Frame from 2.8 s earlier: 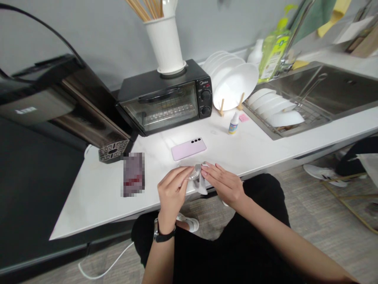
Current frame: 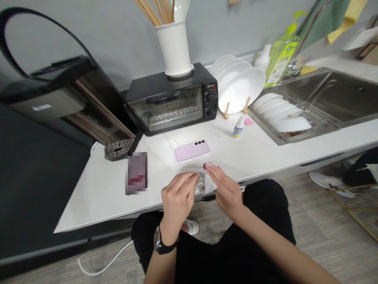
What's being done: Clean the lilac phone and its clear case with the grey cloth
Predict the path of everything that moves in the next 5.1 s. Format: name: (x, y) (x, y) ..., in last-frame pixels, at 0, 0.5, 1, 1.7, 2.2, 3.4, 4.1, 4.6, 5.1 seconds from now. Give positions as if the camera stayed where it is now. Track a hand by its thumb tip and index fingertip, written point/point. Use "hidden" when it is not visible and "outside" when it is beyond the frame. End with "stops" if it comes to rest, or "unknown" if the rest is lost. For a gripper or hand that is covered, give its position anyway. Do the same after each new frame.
grey cloth: (207, 181) (203, 187) (218, 171) (236, 152) (195, 171) (194, 168) (204, 165) (208, 163) (186, 176)
clear phone case: (198, 179) (194, 184) (198, 179) (197, 168) (190, 172) (193, 171) (194, 172) (197, 169) (198, 169)
left hand: (193, 186)/(201, 178) (188, 189)/(197, 178) (197, 184)/(204, 180) (190, 176)/(190, 171) (190, 176)/(194, 174) (190, 176)/(194, 174) (190, 176)/(194, 171) (192, 175)/(196, 171) (187, 176)/(192, 179)
right hand: (217, 188)/(209, 176) (208, 201)/(201, 194) unknown

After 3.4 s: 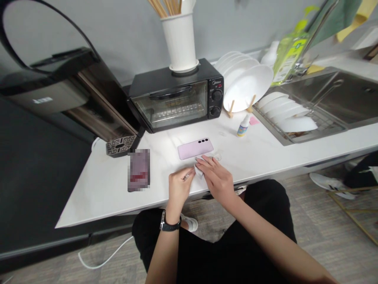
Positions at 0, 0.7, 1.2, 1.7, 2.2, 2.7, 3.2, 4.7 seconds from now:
grey cloth: (200, 166) (209, 164) (213, 161) (191, 175) (213, 160) (187, 178) (213, 160) (212, 162)
right hand: (209, 175)/(198, 165) (219, 170)/(207, 162) (219, 170)/(208, 160) (203, 182)/(190, 175) (222, 165)/(212, 156) (198, 183)/(186, 176) (222, 166)/(211, 159) (221, 168)/(211, 158)

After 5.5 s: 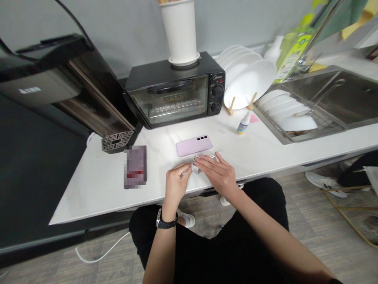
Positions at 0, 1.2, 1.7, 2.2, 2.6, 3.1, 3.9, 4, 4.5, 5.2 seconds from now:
grey cloth: (197, 166) (188, 171) (214, 157) (184, 171) (199, 165) (202, 162) (194, 168) (201, 163) (205, 160) (190, 170)
right hand: (209, 172)/(197, 165) (201, 178)/(188, 171) (222, 165)/(212, 155) (192, 183)/(178, 178) (212, 171)/(199, 165) (214, 169)/(202, 160) (208, 174)/(194, 168) (214, 169)/(201, 162) (215, 167)/(203, 156) (205, 176)/(192, 170)

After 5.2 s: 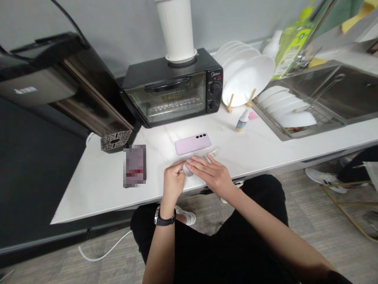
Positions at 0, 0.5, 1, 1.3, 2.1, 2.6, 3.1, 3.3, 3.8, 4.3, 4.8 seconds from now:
grey cloth: (188, 168) (211, 155) (184, 169) (195, 164) (197, 159) (190, 163) (209, 151) (211, 152) (188, 163) (194, 162) (215, 148)
right hand: (203, 173)/(190, 168) (221, 163)/(209, 152) (193, 180)/(178, 176) (208, 173)/(195, 168) (200, 173)/(188, 161) (202, 176)/(188, 172) (219, 163)/(206, 155) (221, 162)/(208, 151) (196, 177)/(183, 167) (204, 175)/(190, 169) (228, 163)/(213, 152)

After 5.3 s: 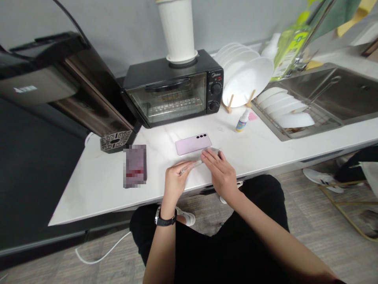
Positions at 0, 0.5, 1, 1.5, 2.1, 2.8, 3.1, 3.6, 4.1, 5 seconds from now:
grey cloth: (211, 155) (190, 166) (212, 149) (213, 150) (189, 166) (210, 149) (186, 164) (185, 166) (212, 151) (196, 165)
left hand: (193, 169)/(197, 162) (187, 170)/(192, 174) (195, 167)/(198, 162) (195, 168)/(199, 163) (186, 171)/(189, 177) (194, 167)/(199, 162) (187, 171)/(189, 176) (188, 171)/(192, 176) (196, 168)/(201, 164) (186, 174)/(188, 179)
right hand: (216, 170)/(203, 158) (197, 181)/(183, 174) (222, 164)/(208, 154) (221, 168)/(207, 155) (194, 183)/(180, 176) (222, 164)/(208, 152) (197, 180)/(183, 170) (202, 178)/(187, 172) (225, 164)/(213, 154) (193, 183)/(179, 179)

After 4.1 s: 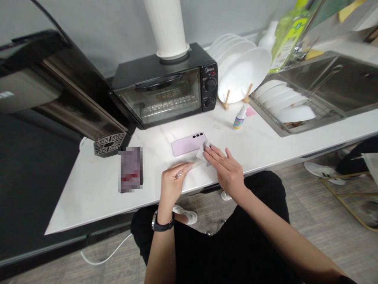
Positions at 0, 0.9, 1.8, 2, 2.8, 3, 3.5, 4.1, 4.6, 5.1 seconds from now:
grey cloth: (208, 151) (191, 168) (215, 146) (213, 147) (192, 166) (203, 160) (216, 149) (200, 165) (213, 148) (197, 166)
left hand: (191, 170)/(196, 165) (182, 176)/(185, 181) (190, 170)/(194, 163) (190, 171)/(195, 166) (181, 176)/(186, 179) (186, 173)/(193, 172) (191, 171)/(196, 165) (183, 175)/(187, 181) (190, 173)/(195, 168) (183, 175)/(187, 180)
right hand: (222, 165)/(208, 155) (188, 187)/(173, 183) (222, 164)/(206, 151) (218, 166)/(203, 152) (191, 189)/(173, 180) (203, 180)/(184, 172) (218, 168)/(203, 157) (193, 187)/(176, 183) (216, 168)/(200, 159) (187, 188)/(171, 181)

